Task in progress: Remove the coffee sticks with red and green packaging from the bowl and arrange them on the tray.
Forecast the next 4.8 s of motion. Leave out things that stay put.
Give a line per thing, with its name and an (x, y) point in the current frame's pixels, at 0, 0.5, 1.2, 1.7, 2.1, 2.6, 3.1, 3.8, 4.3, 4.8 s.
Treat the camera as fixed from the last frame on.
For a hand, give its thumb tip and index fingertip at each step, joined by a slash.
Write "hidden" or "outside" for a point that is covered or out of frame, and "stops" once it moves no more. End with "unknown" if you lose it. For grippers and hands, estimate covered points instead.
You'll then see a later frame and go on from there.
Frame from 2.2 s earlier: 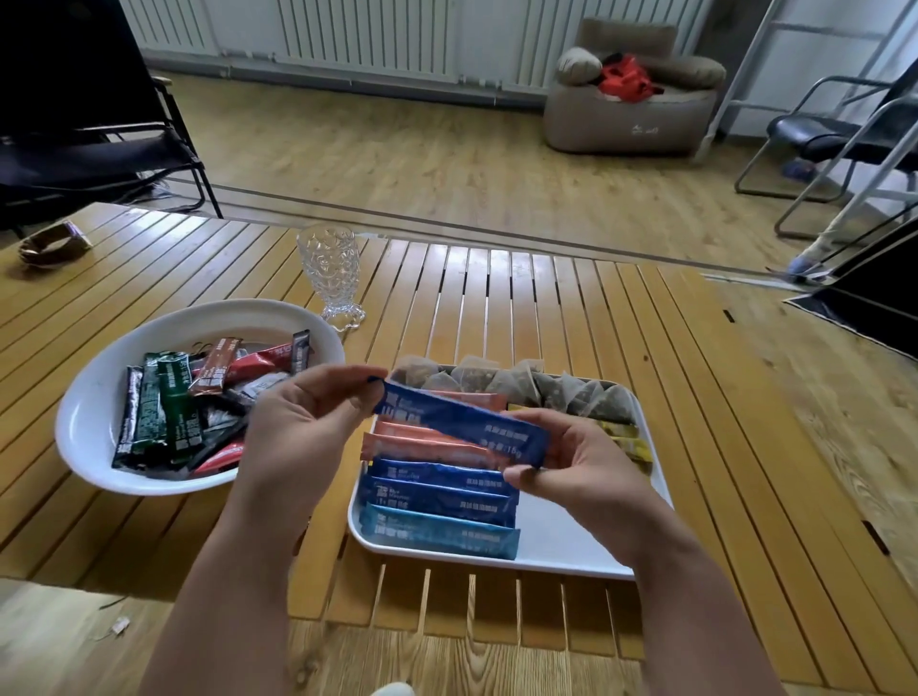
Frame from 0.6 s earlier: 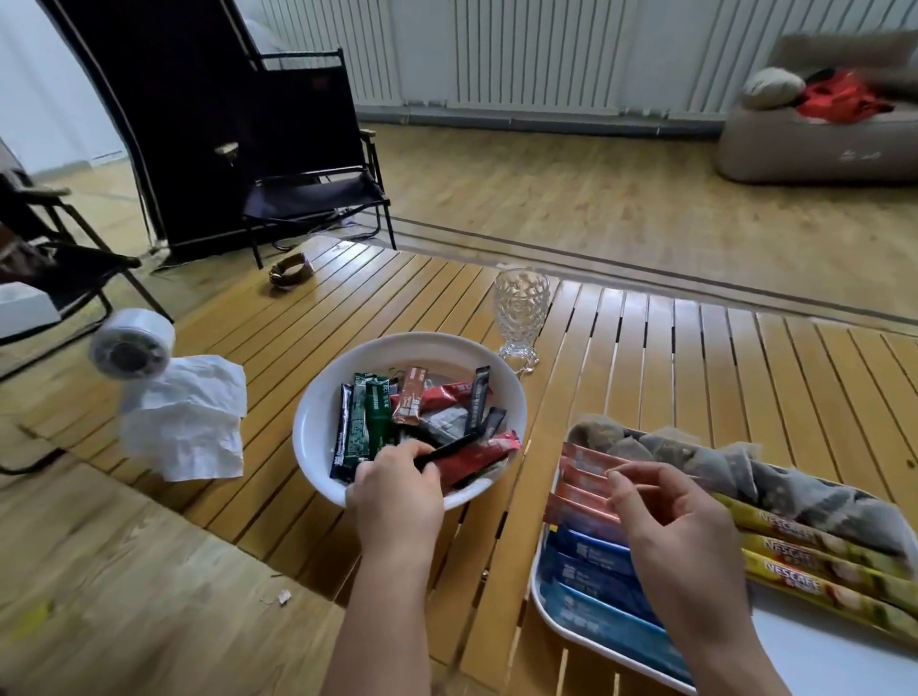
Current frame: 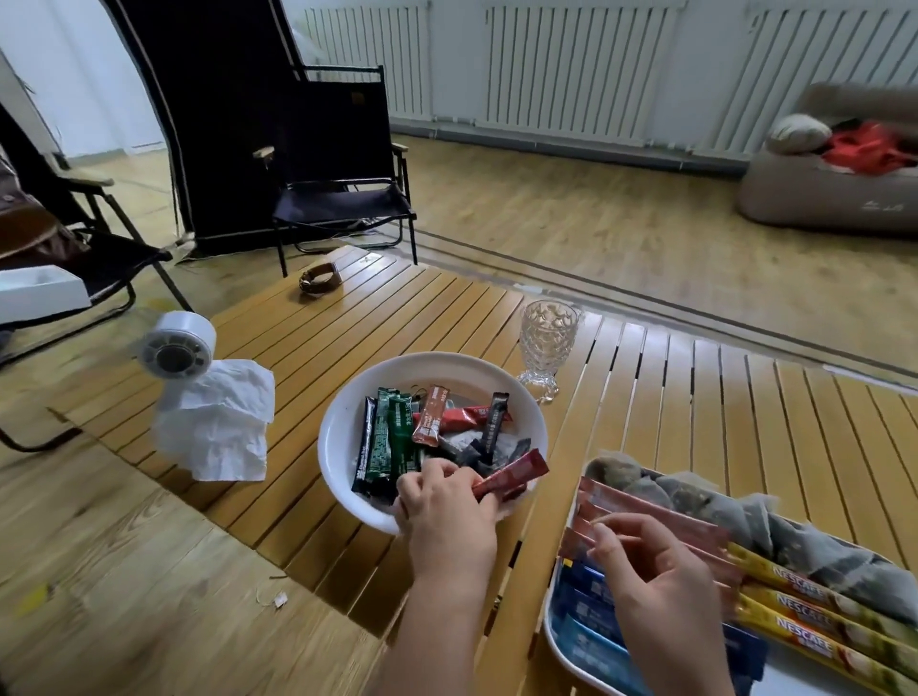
red coffee stick: (508, 476) (360, 426) (343, 428) (334, 422) (367, 415) (397, 425) (698, 520) (726, 516) (738, 550) (663, 499)
red coffee stick: (462, 419) (454, 421) (405, 395) (438, 393) (523, 403) (605, 486) (790, 524) (874, 584) (911, 591) (805, 543)
green coffee stick: (403, 433) (403, 433) (403, 433) (415, 424) (487, 422) (586, 485) (743, 530) (832, 603) (864, 607) (776, 570)
green coffee stick: (382, 435) (382, 435) (382, 435) (410, 421) (495, 413) (595, 477) (771, 528) (865, 599) (897, 600) (794, 561)
brown coffee stick: (430, 415) (430, 415) (410, 388) stops
left hand: (492, 481)/(480, 477) (376, 433)/(381, 453) (365, 435)/(370, 445) (350, 434)/(375, 438) (380, 431)/(405, 448) (392, 453)/(379, 451) (711, 564)/(702, 575) (668, 469)/(651, 494) (718, 570)/(717, 572) (610, 470)/(618, 451)
right hand: (588, 535)/(587, 536) (476, 414)/(456, 399) (425, 410)/(417, 394) (410, 430)/(435, 429) (480, 419)/(493, 427) (557, 461)/(556, 459) (720, 498)/(689, 492) (799, 555)/(769, 538) (825, 570)/(795, 534) (736, 537)/(733, 523)

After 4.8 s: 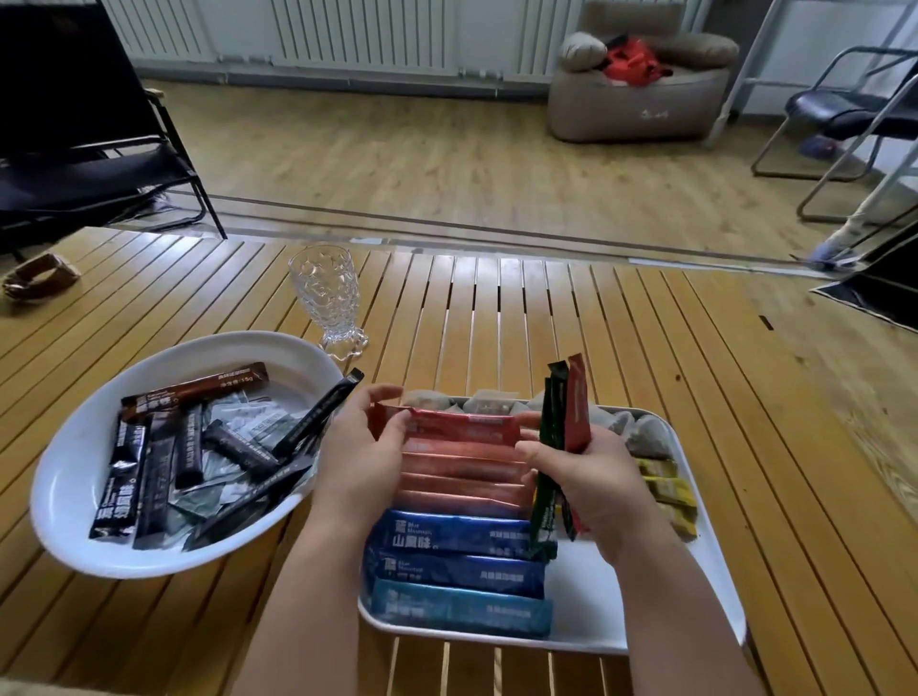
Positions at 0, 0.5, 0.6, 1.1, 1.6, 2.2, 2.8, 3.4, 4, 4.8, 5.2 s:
red coffee stick: (448, 426) (462, 442) (462, 442) (469, 441) hidden hidden (450, 439) stops
red coffee stick: (577, 423) (602, 415) (616, 415) (598, 417) (593, 427) (560, 412) (481, 418) (463, 465) (472, 476) stops
green coffee stick: (548, 459) (557, 452) (561, 445) (539, 453) (527, 441) (545, 452) (579, 468) (588, 452) (502, 423) (484, 431) (459, 478)
green coffee stick: (561, 445) (582, 437) (594, 431) (576, 436) (566, 435) (578, 447) (609, 447) (601, 435) (600, 446) (593, 470) (557, 444)
left hand: (405, 412)/(407, 390) (404, 412)/(391, 384) (398, 407)/(394, 386) (425, 420)/(434, 408) (511, 436)/(499, 428) (499, 433)/(496, 427) (392, 388)/(410, 399) (387, 431)/(385, 430) (461, 414)/(471, 412) (432, 393)/(441, 379) (382, 454)/(389, 462)
right hand: (518, 439)/(516, 427) (547, 417)/(540, 406) (566, 408)/(544, 400) (545, 418)/(529, 414) (544, 407)/(523, 404) (584, 392)/(567, 390) (552, 421)/(546, 421) (555, 404)/(561, 433) (557, 408)/(549, 414) (534, 462)/(532, 466) (517, 464)/(528, 465)

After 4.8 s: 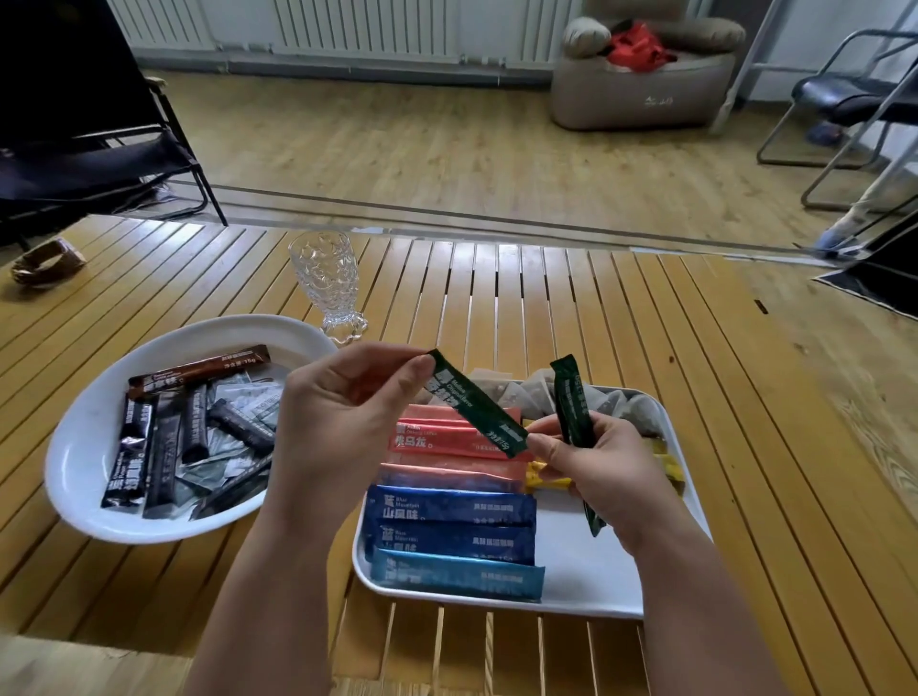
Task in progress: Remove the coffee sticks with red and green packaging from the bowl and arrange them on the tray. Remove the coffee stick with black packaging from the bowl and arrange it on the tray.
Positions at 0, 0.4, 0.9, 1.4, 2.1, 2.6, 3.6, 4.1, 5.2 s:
green coffee stick: (476, 403) (454, 453) (454, 461) stops
green coffee stick: (578, 438) (545, 416) (465, 430) (459, 406) (481, 399) (473, 417) (446, 478) (432, 479) (387, 486)
bunch of black coffee sticks: (217, 439) (217, 439) (217, 439) (217, 439) (217, 439) (217, 439) (217, 439) (217, 439) (239, 425)
left hand: (424, 364)/(432, 350) (379, 430)/(386, 438) (462, 402)/(457, 393) (391, 399)/(414, 407) (445, 437)/(456, 422) (442, 381)/(449, 356) (395, 454)/(378, 465) (367, 454)/(368, 466) (230, 403)/(228, 405)
right hand: (526, 437)/(523, 439) (511, 440)/(521, 441) (485, 434)/(467, 403) (549, 403)/(530, 382) (540, 386)/(534, 377) (497, 460)/(489, 440) (511, 458)/(521, 447) (515, 448)/(526, 444) (314, 413)/(286, 396)

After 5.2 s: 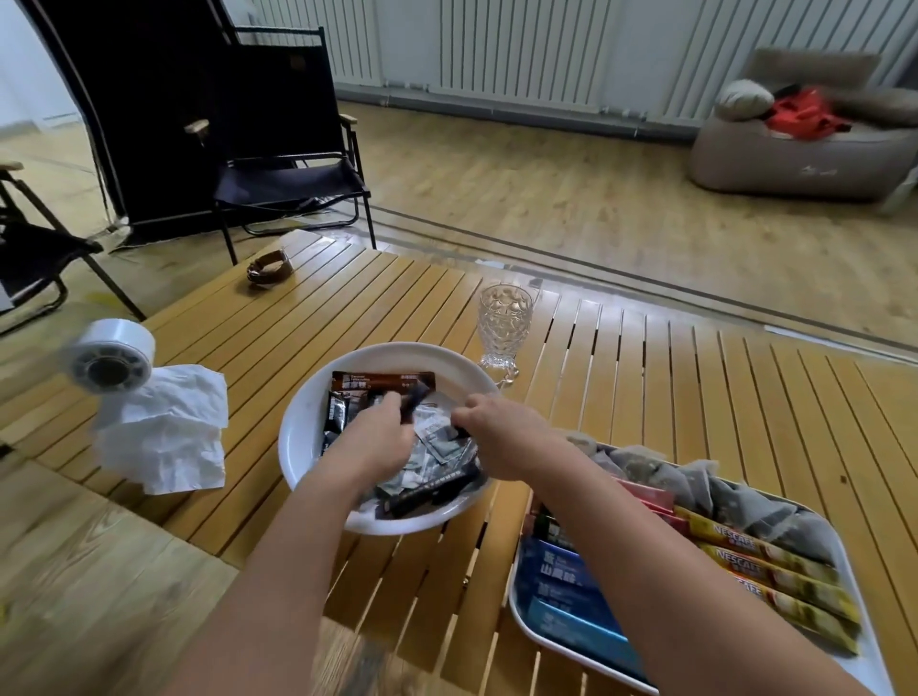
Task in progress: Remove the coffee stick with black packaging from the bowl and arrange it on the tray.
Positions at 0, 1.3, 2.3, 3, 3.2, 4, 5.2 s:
bunch of black coffee sticks: (420, 445) (480, 430) (558, 418) (780, 550) (844, 596) (775, 560) (781, 591)
left hand: (412, 422)/(410, 424) (368, 433)/(343, 440) (471, 397)/(488, 373) (794, 487)/(777, 491) (858, 559)/(842, 535) (750, 553)/(757, 536) (717, 541)/(722, 524)
right hand: (477, 447)/(455, 427) (462, 411)/(449, 397) (555, 373)/(540, 382) (671, 545)/(680, 498) (748, 596)/(747, 548) (710, 564)/(719, 504) (767, 648)/(776, 533)

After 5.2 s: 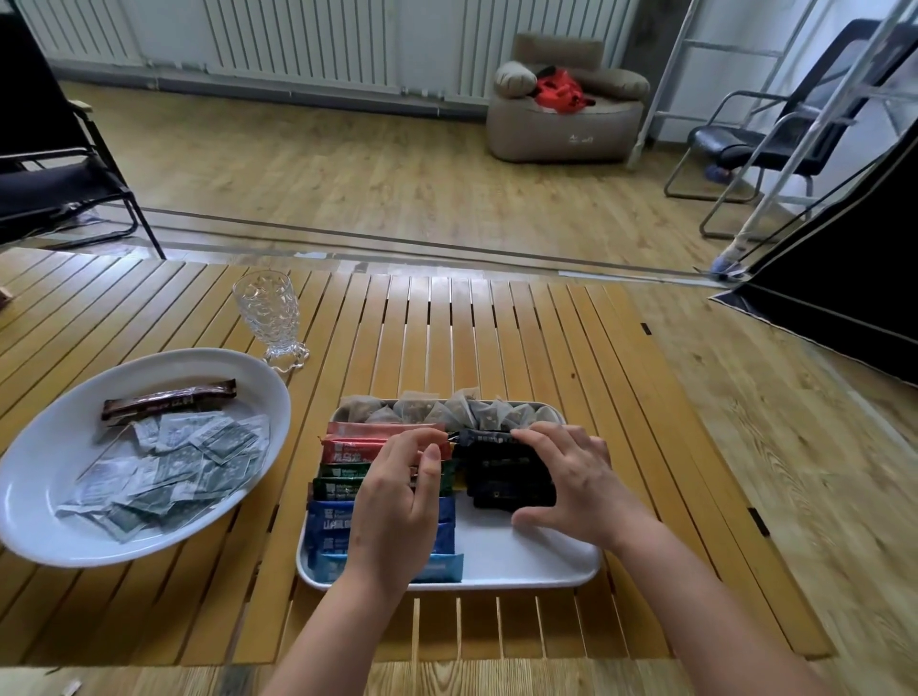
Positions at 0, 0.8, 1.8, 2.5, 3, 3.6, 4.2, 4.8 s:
brown coffee stick: (169, 399) (169, 399) (146, 372) (342, 414) (367, 463) (375, 464) stops
black coffee stick: hidden (497, 439) (497, 439) (497, 439) (497, 439) (497, 439) (485, 432) (508, 411)
left hand: (434, 448)/(447, 434) (258, 368)/(282, 363) (133, 393)/(150, 390) (309, 417)/(319, 409) (318, 440)/(332, 433) (194, 444)/(206, 426) (443, 419)/(446, 400) (462, 396)/(462, 403)
right hand: (513, 518)/(515, 429) (543, 391)/(540, 380) (203, 373)/(222, 323) (420, 389)/(418, 388) (473, 418)/(469, 413) (531, 439)/(526, 421) (508, 463)/(510, 432) (510, 470)/(509, 441)

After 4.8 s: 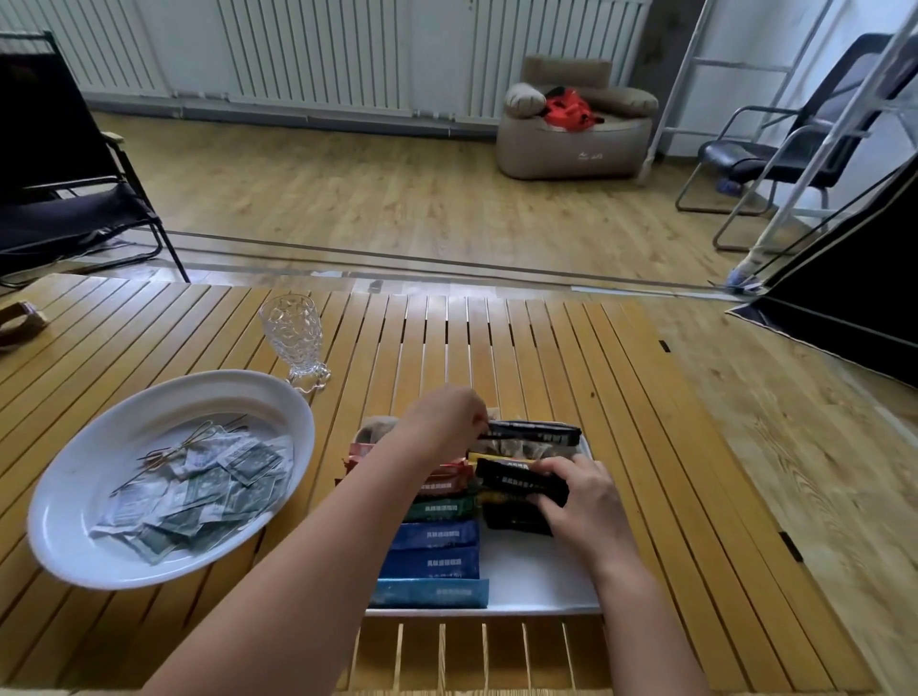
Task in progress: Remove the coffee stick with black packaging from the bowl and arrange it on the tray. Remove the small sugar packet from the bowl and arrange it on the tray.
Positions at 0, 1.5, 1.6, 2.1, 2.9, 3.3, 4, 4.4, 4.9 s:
bunch of black coffee sticks: (521, 495) (498, 504) stops
black coffee stick: (529, 432) (404, 449) (405, 448) (393, 451) (400, 408) (412, 419) (389, 452) (289, 474) (289, 474)
left hand: (483, 418)/(483, 424) (366, 422)/(370, 419) (362, 420)/(368, 415) (341, 436)/(357, 426) (417, 368)/(413, 343) (372, 423)/(376, 412) (340, 434)/(338, 420) (243, 517)/(211, 441) (262, 494)/(266, 443)
right hand: (533, 492)/(531, 462) (464, 436)/(471, 458) (465, 438)/(472, 463) (490, 450)/(485, 443) (416, 396)/(426, 385) (462, 406)/(460, 413) (465, 438)/(466, 446) (356, 444)/(353, 436) (283, 459)/(274, 455)

